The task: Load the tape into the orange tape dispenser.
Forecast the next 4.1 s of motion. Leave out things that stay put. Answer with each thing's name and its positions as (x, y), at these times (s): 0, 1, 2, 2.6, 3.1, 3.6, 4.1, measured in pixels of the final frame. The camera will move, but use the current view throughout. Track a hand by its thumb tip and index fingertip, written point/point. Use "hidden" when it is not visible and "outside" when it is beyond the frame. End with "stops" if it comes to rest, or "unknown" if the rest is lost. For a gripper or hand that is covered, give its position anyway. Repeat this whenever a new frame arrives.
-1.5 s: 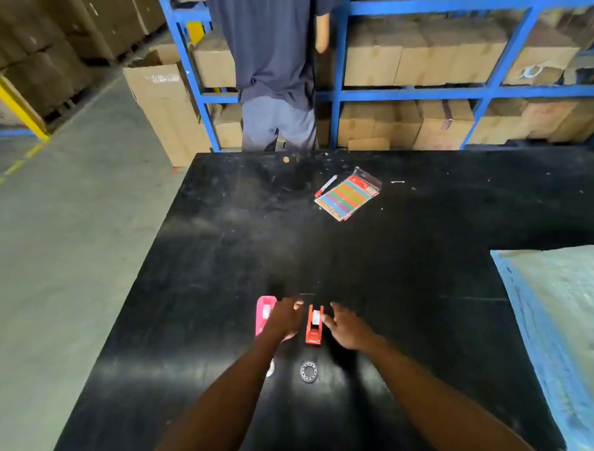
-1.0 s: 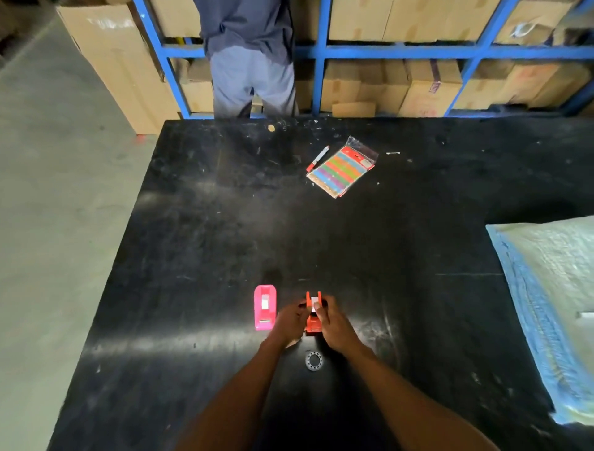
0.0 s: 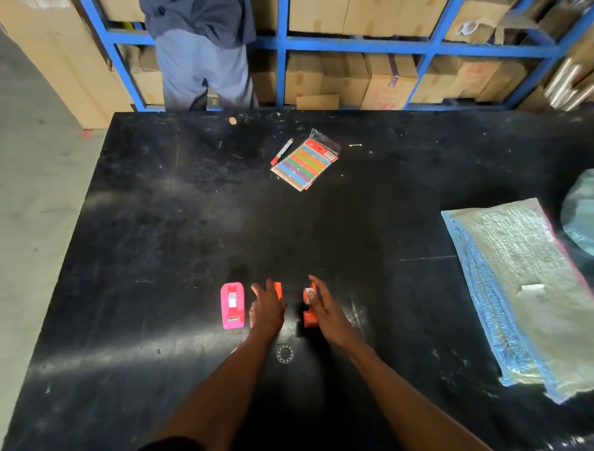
orange tape dispenser body: (310, 308) (329, 312) (320, 327) (304, 339) (304, 323) (313, 318) (312, 312)
orange dispenser side cover: (278, 291) (274, 303) (274, 303) (274, 303) (274, 303) (279, 298) (295, 301)
clear tape roll: (285, 353) (285, 353) (285, 352) (291, 330) (299, 312) (311, 306) (311, 301)
empty white tape core: (307, 296) (298, 310) (315, 349) stops
left hand: (282, 299)/(271, 285) (299, 312)/(301, 311) (292, 362)/(286, 337) (300, 344)/(292, 322) (279, 324)/(283, 303) (282, 300)/(271, 287) (299, 302)/(293, 285)
right hand: (309, 292)/(309, 277) (326, 310)/(328, 287) (318, 317)/(316, 306) (298, 328)/(297, 312) (306, 309)/(298, 296) (317, 306)/(311, 293) (316, 299)/(312, 286)

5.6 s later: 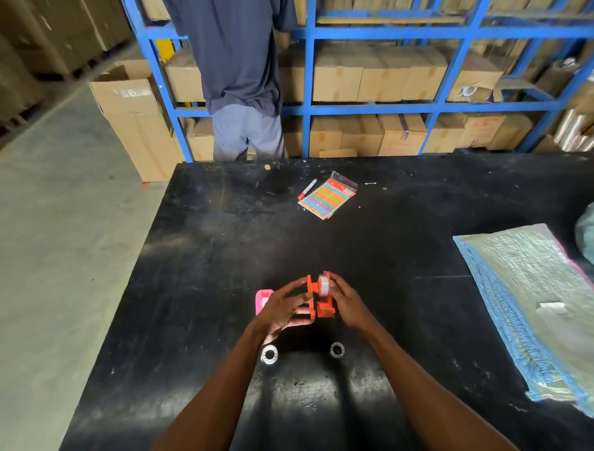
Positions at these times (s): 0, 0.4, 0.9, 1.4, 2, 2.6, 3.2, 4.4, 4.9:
orange tape dispenser body: (326, 299) (324, 297) (316, 294) (315, 295) (313, 301) (314, 306) (307, 298) (310, 304) (312, 308)
orange dispenser side cover: (311, 297) (311, 295) (307, 291) (306, 290) (305, 298) (308, 301) (299, 294) (302, 300) (306, 305)
clear tape roll: (323, 285) (320, 286) (314, 282) (314, 284) (312, 289) (316, 294) (306, 286) (310, 292) (312, 298)
left hand: (315, 293)/(313, 280) (315, 293)/(314, 278) (311, 290)/(310, 276) (310, 293)/(308, 274) (306, 298)/(308, 282) (311, 305)/(310, 285) (306, 292)/(306, 280) (305, 300)/(305, 285) (308, 307)/(308, 303)
right hand: (329, 284)/(322, 275) (327, 282)/(320, 272) (319, 278)/(312, 268) (323, 278)/(317, 266) (312, 271)/(313, 275) (315, 282)/(315, 285) (309, 281)/(309, 282) (324, 294)/(316, 293) (320, 304)/(308, 301)

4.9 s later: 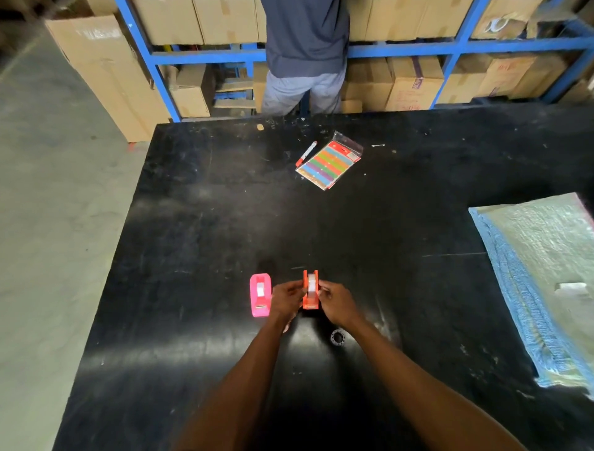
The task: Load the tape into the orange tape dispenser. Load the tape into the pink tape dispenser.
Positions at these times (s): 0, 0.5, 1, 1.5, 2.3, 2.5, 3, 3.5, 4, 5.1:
clear tape roll: (266, 343) (266, 343) (266, 343) (266, 343) (266, 343) (266, 343) (266, 343) (266, 343) (265, 344) (262, 319)
empty white tape core: (261, 290) (261, 290) (261, 290) (261, 290) (261, 288) (263, 287) (259, 293) (291, 342) hidden (292, 343)
left hand: (307, 295)/(308, 290) (303, 293)/(305, 285) (301, 291)/(300, 287) (257, 320)/(246, 276) (263, 314)/(254, 274) (260, 318)/(247, 269) (251, 300)/(254, 295) (256, 322)/(255, 316) (248, 324)/(245, 315) (252, 325)/(255, 321)
right hand: (321, 292)/(307, 288) (314, 292)/(305, 284) (314, 291)/(316, 281) (267, 291)/(265, 283) (262, 294)/(263, 283) (265, 292)/(268, 282) (260, 308)/(261, 291) (293, 347)/(293, 335) (269, 350)/(262, 330) (262, 334)/(258, 314)

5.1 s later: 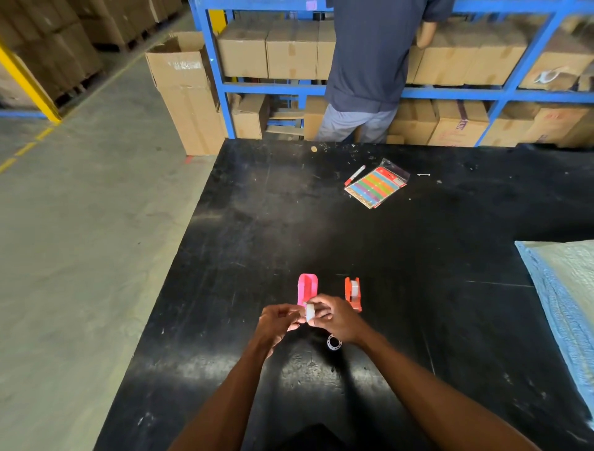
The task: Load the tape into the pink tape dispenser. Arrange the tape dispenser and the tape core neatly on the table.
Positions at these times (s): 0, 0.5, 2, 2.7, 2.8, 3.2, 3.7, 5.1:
clear tape roll: (310, 312) (309, 310) (309, 289) stops
left hand: (302, 315)/(304, 313) (303, 313)/(305, 311) (299, 298)/(304, 276) (300, 298)/(307, 276) (302, 298)/(308, 276) (303, 297)/(306, 274) (299, 298)/(302, 276) (332, 350)/(336, 347)
right hand: (311, 323)/(308, 305) (309, 318)/(306, 305) (309, 290)/(310, 284) (311, 277)/(310, 279) (312, 280)/(311, 282) (307, 308)/(307, 307) (312, 315)/(310, 311) (368, 354)/(368, 345)

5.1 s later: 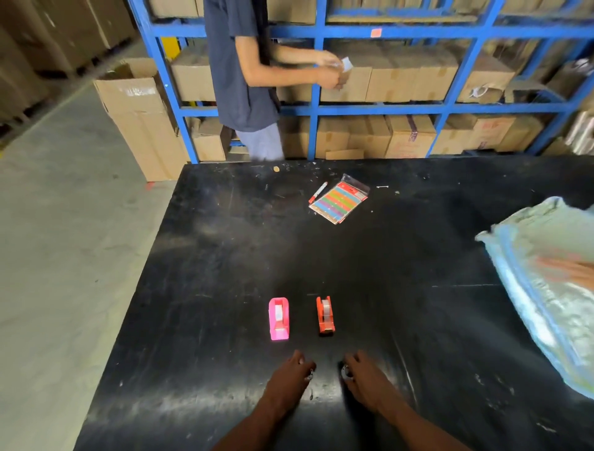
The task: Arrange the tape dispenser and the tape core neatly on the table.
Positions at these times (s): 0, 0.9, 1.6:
empty white tape core: (347, 372) (244, 325) (248, 321)
empty white tape core: (309, 374) (227, 323) (231, 323)
left hand: (308, 377)/(312, 372) (229, 327)/(229, 313) (230, 333)/(234, 310)
right hand: (345, 375)/(344, 366) (250, 325)/(243, 314) (256, 331)/(252, 314)

